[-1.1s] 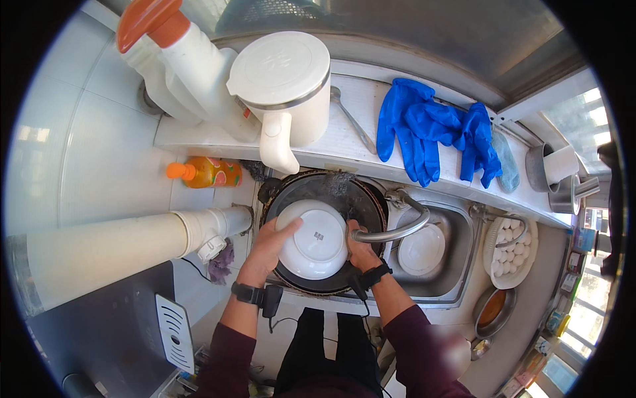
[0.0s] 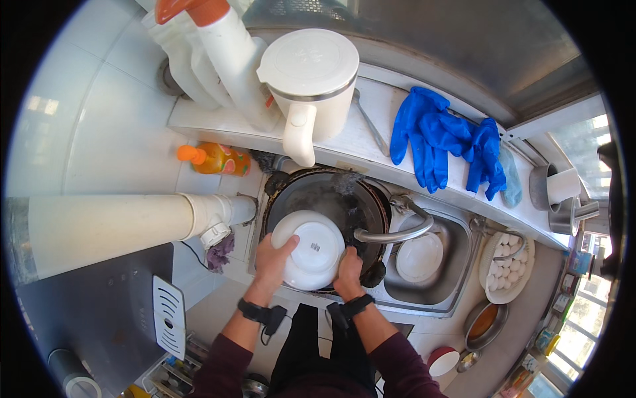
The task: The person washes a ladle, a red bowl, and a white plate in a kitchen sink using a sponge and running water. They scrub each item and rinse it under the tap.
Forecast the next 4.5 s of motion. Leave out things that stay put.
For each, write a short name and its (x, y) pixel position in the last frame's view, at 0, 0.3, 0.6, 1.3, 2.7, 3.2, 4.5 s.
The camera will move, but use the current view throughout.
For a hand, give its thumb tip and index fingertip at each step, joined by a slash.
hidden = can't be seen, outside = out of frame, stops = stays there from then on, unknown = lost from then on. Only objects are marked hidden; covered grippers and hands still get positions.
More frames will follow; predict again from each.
white plate: (308, 250) (307, 244) (297, 233) (308, 228) (311, 242) (315, 242) (317, 239)
grey dishwashing sponge cloth: hidden hidden (347, 243) (309, 224) (329, 242) (325, 238) (333, 241)
left hand: (295, 236)/(289, 233) (296, 235)/(299, 231) (290, 237)/(291, 228) (304, 240)/(311, 240) (308, 244)/(317, 242) (312, 246)/(320, 244) (314, 244)/(322, 242)
right hand: (348, 245)/(337, 247) (341, 252)/(328, 258) (352, 230)/(348, 234) (307, 233)/(305, 221) (331, 248)/(329, 250) (333, 251)/(327, 250) (337, 247)/(333, 252)

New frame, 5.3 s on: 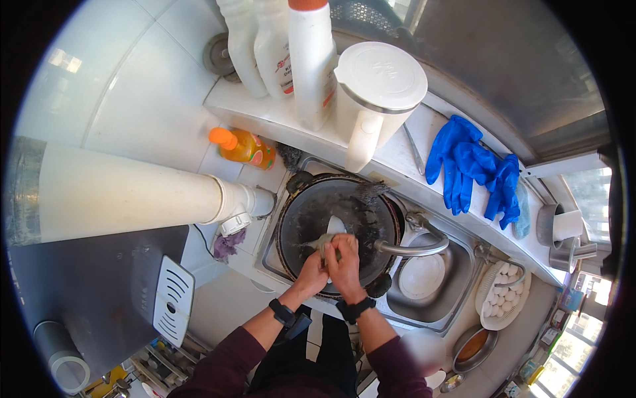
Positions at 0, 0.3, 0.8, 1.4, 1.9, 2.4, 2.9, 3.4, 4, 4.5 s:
white plate: (335, 235) (337, 249) (331, 240) (329, 253) (327, 245) (333, 246) (327, 240) (330, 240) (341, 239) (341, 230)
grey dishwashing sponge cloth: (323, 243) (323, 240) (323, 236) (324, 270) (339, 268) (368, 223) (335, 248) (338, 244) hidden hidden
left hand: (335, 264)/(338, 255) (341, 262)/(342, 256) (317, 237)/(331, 237) (325, 246)/(326, 241) (319, 254)/(317, 244) (328, 264)/(326, 245) (327, 247)/(330, 244) (331, 254)/(335, 253) (341, 270)/(351, 252) (297, 272)/(296, 259)
right hand: (329, 247)/(331, 247) (335, 215)/(330, 213) (326, 257)/(322, 242) (337, 280)/(337, 266) (357, 266)/(361, 254) (366, 229)/(358, 234) (339, 264)/(337, 251) (338, 258)/(336, 244) (356, 251)/(358, 249) (351, 252)/(349, 245)

